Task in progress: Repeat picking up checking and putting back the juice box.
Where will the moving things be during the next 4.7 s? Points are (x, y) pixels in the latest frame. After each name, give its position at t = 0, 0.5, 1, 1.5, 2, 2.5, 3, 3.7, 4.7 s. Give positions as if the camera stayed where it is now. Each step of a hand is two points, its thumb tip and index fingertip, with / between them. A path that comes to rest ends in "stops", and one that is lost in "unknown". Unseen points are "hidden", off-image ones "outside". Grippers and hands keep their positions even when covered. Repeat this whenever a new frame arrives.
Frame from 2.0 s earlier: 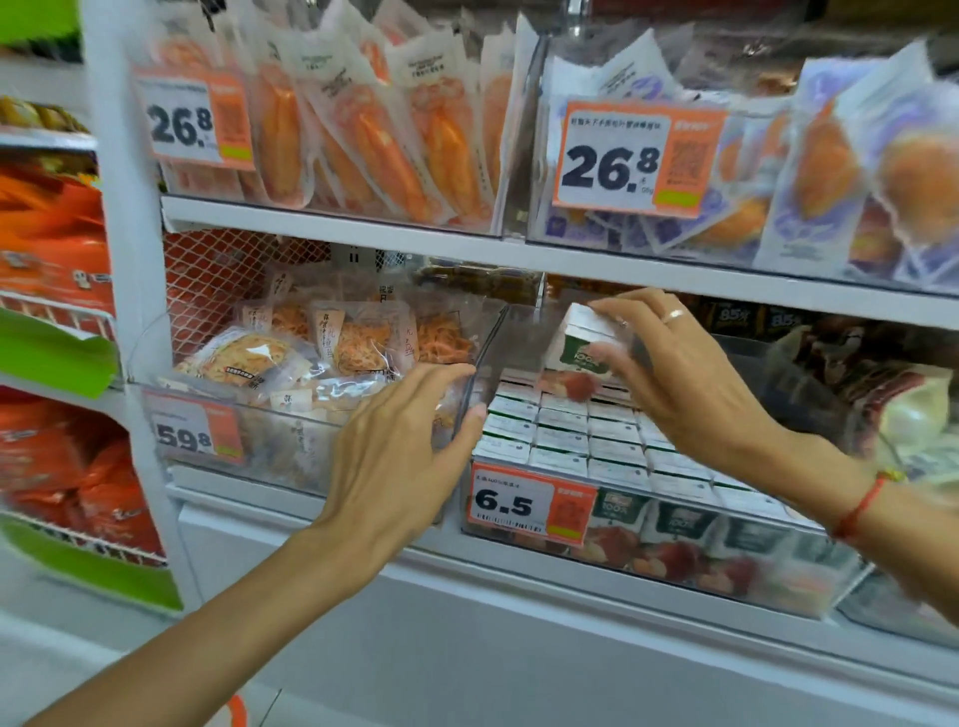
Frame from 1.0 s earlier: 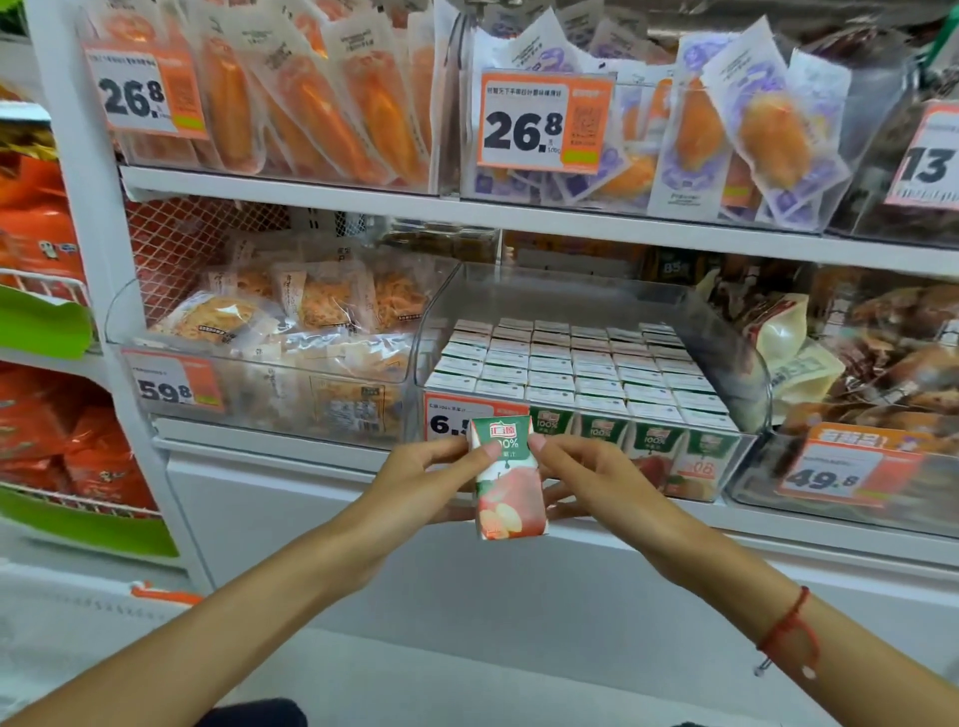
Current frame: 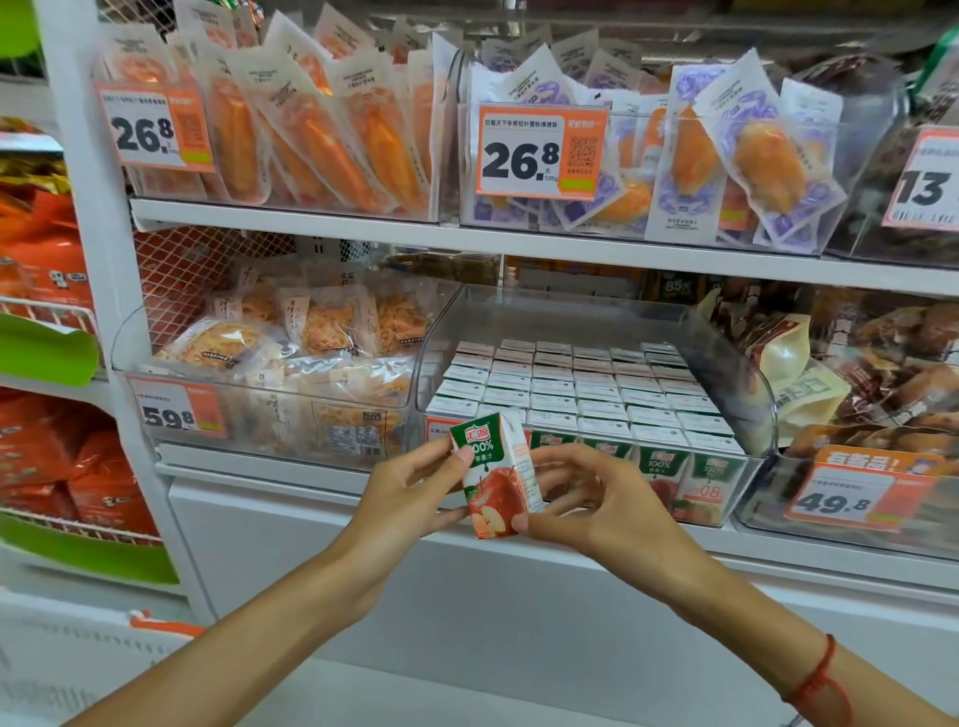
small green and white apple juice box: (498, 475) (485, 476) (492, 466) (500, 472) (501, 469) (522, 460) (518, 465) (507, 479) (505, 463)
left hand: (470, 447)/(491, 433) (490, 449)/(496, 431) (484, 441)/(506, 428) (495, 455)/(492, 436) (488, 454)/(495, 430) (501, 505)/(501, 440) (502, 460)/(506, 418) (487, 453)/(492, 463) (472, 414)/(491, 431)
right hand: (506, 524)/(518, 463) (517, 477)/(505, 469) (502, 513)/(491, 477) (486, 533)/(518, 459) (519, 472)/(498, 451) (545, 492)/(535, 433) (544, 470)/(545, 382) (539, 466)/(512, 456) (527, 500)/(516, 438)

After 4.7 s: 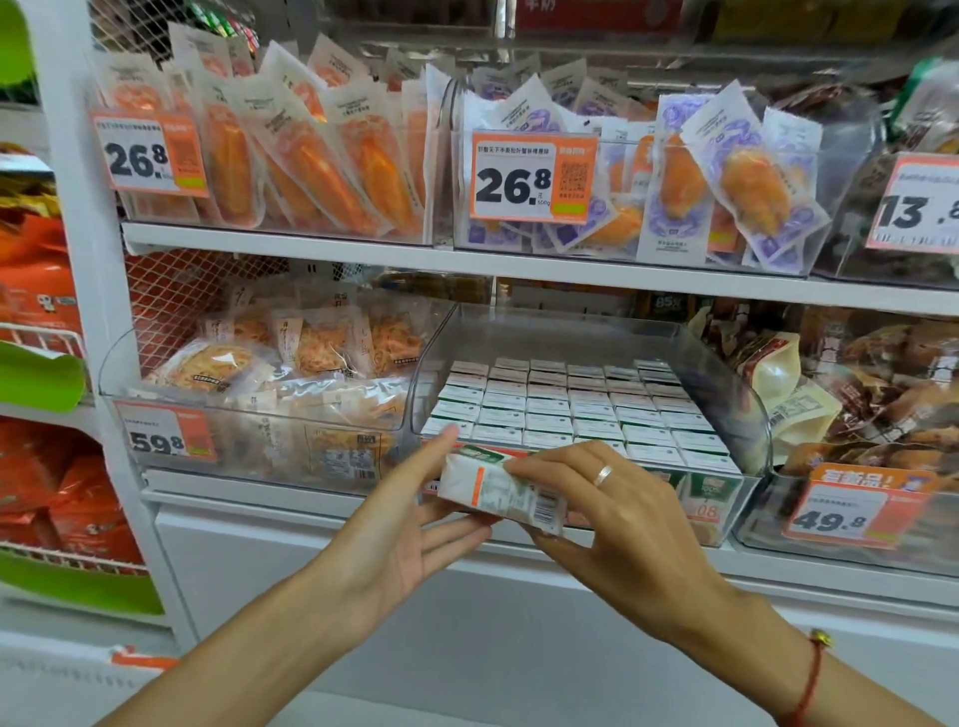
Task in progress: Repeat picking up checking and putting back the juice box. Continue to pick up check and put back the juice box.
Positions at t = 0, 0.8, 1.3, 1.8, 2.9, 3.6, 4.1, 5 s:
small green and white apple juice box: (502, 489) (521, 487) (491, 331) (470, 337) (477, 358) stops
small green and white apple juice box: (498, 436) (498, 436) (498, 436) (498, 436) (498, 436) (493, 436) (496, 404) (516, 505)
left hand: (469, 439)/(488, 455) (509, 462)/(496, 377) (423, 408)/(419, 368) (419, 409)/(417, 369) (445, 433)/(443, 385) (437, 475)/(437, 406) (422, 457)/(430, 395) (518, 486)/(508, 465)
right hand: (525, 525)/(513, 463) (514, 509)/(517, 405) (490, 350)/(492, 309) (466, 334)/(468, 307) (504, 438)/(500, 428) (488, 444)/(503, 431) (500, 391)/(512, 376) (531, 453)/(504, 464)

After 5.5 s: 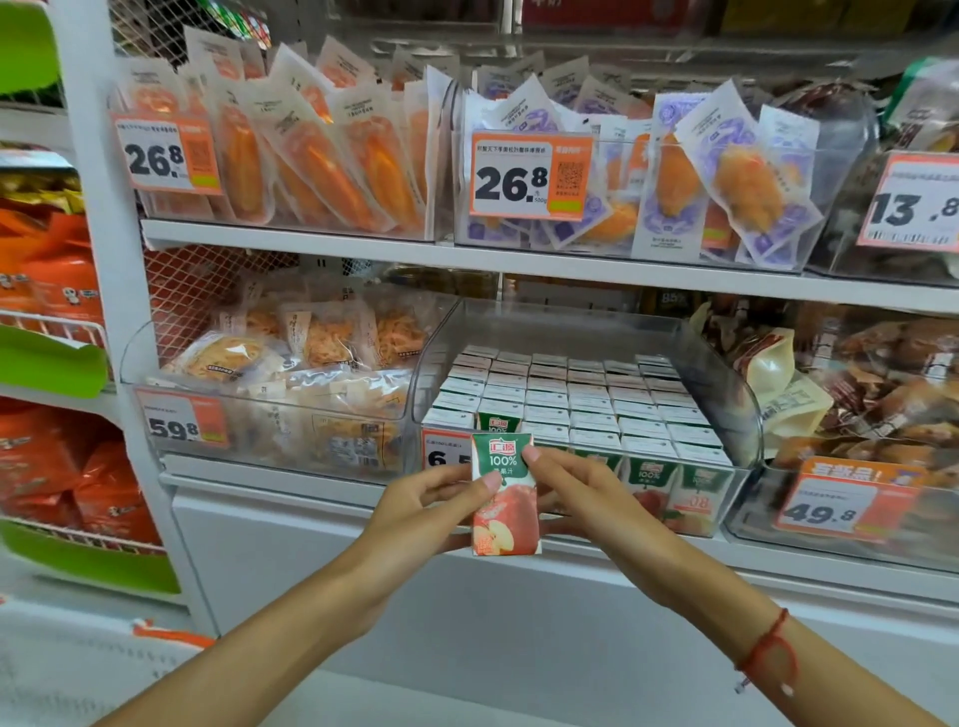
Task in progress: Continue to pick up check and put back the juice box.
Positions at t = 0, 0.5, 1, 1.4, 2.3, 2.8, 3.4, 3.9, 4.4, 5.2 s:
small green and white apple juice box: (503, 495) (469, 478) (458, 476) (464, 471) (486, 485) (509, 483) (495, 485) (489, 496) (495, 455) (467, 408)
left hand: (497, 473)/(497, 463) (460, 459)/(471, 454) (447, 439)/(462, 453) (455, 440)/(477, 455) (482, 471)/(488, 442) (502, 516)/(514, 439) (474, 459)/(479, 423) (464, 458)/(468, 461) (459, 433)/(461, 427) (444, 419)/(428, 389)
right hand: (521, 446)/(492, 461) (487, 509)/(478, 484) (472, 510)/(471, 475) (486, 505)/(476, 502) (500, 490)/(498, 447) (520, 505)/(518, 455) (523, 492)/(511, 413) (522, 470)/(499, 473) (496, 477)/(500, 444) (551, 475)/(558, 409)

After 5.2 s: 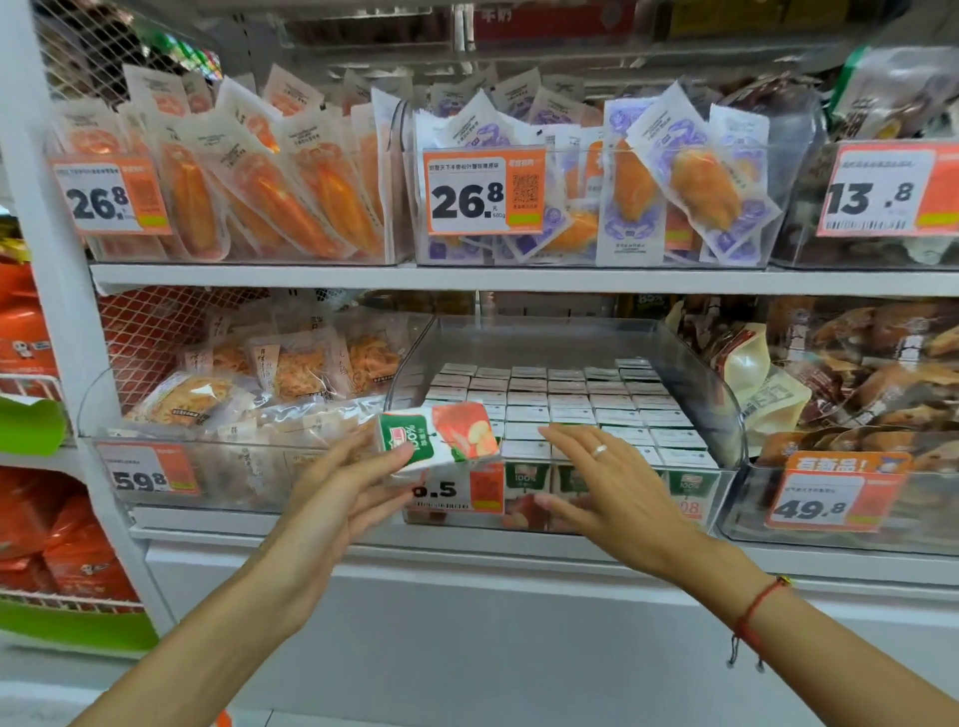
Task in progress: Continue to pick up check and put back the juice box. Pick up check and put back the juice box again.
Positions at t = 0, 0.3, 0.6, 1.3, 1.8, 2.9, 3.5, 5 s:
small green and white apple juice box: (437, 436) (474, 405) (467, 425) (476, 451) stops
small green and white apple juice box: (480, 435) (480, 435) (480, 435) (480, 435) (480, 430) (479, 406) (478, 490) (465, 506)
left hand: (411, 451)/(398, 418) (468, 419)/(456, 365) (461, 437)/(491, 384) (476, 443)/(493, 431) (473, 418)/(484, 415) (480, 389)/(474, 381) (451, 426)/(456, 419) (451, 496)/(462, 473)
right hand: (533, 495)/(536, 425) (554, 491)/(541, 434) (559, 494)/(544, 438) (561, 493)/(543, 438) (535, 500)/(533, 435) (545, 457)/(539, 430) (532, 436)/(485, 451) (480, 544)/(476, 506)

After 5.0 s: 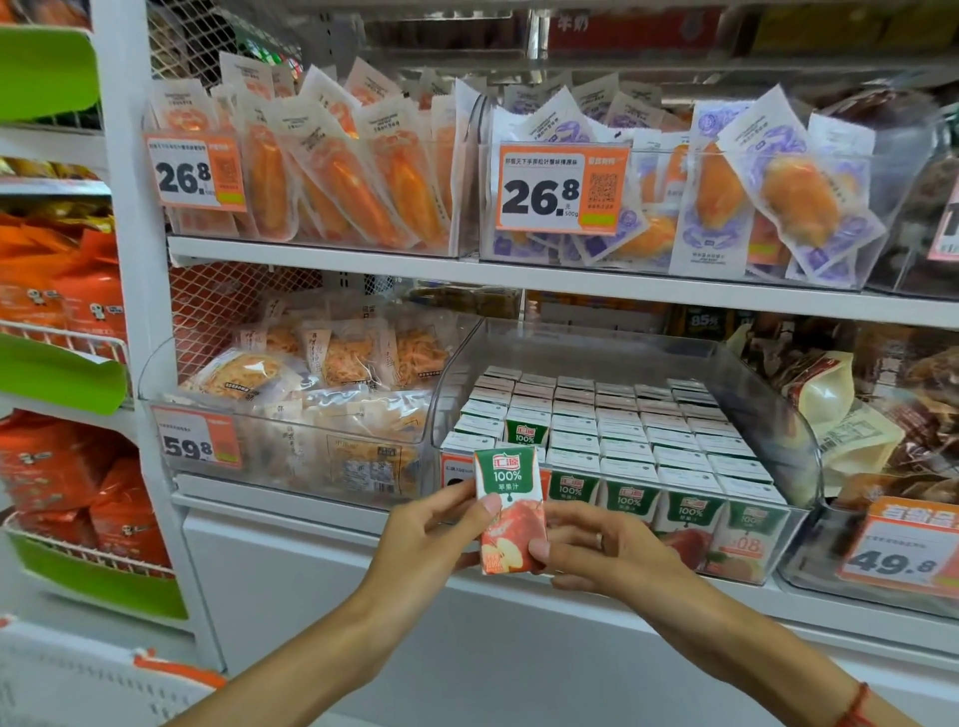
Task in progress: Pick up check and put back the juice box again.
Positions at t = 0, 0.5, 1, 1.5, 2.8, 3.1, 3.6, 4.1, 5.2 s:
small green and white apple juice box: (511, 510) (499, 532) (498, 502) (531, 507) (529, 507) (530, 488) (522, 476) (516, 499) (527, 471)
left hand: (499, 497)/(511, 474) (523, 515)/(507, 494) (489, 477)/(511, 461) (520, 508)/(525, 477) (541, 550)/(521, 469) (535, 535)/(511, 449) (542, 528)/(504, 449) (511, 485)/(518, 450) (504, 463)/(486, 431)
right hand: (526, 552)/(520, 512) (488, 573)/(512, 529) (503, 550)/(488, 508) (513, 543)/(529, 492) (568, 493)/(549, 479) (574, 506)/(546, 471) (542, 538)/(544, 435) (518, 564)/(514, 467) (536, 500)/(535, 475)

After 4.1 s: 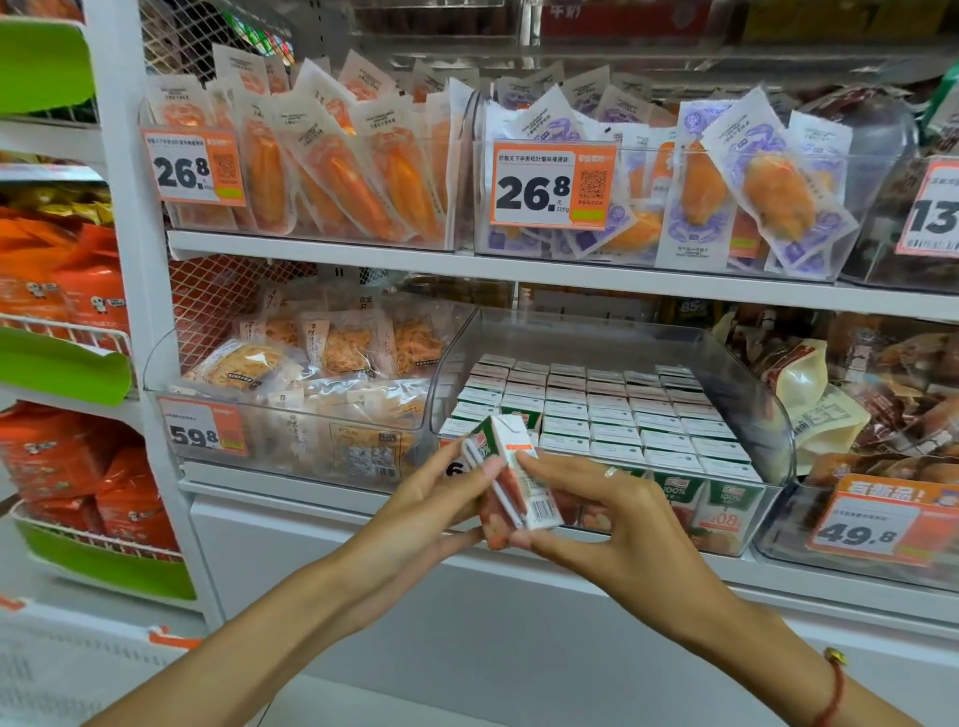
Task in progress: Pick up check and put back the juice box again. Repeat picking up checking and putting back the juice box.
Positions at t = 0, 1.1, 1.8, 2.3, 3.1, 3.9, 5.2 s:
small green and white apple juice box: (511, 480) (522, 454) (517, 358) (518, 398) (524, 422) stops
small green and white apple juice box: (521, 408) (521, 408) (521, 408) (521, 408) (521, 408) (520, 405) (521, 538)
left hand: (506, 467)/(513, 434) (500, 447)/(482, 417) (504, 371)/(488, 327) (509, 402)/(538, 368) (517, 413)/(531, 411) (525, 413)/(515, 408) (515, 470)/(504, 455)
right hand: (513, 538)/(509, 450) (529, 481)/(529, 457) (596, 464)/(599, 432) (598, 465)/(597, 431) (598, 465)/(598, 432) (598, 465)/(596, 432) (536, 495)/(516, 492)

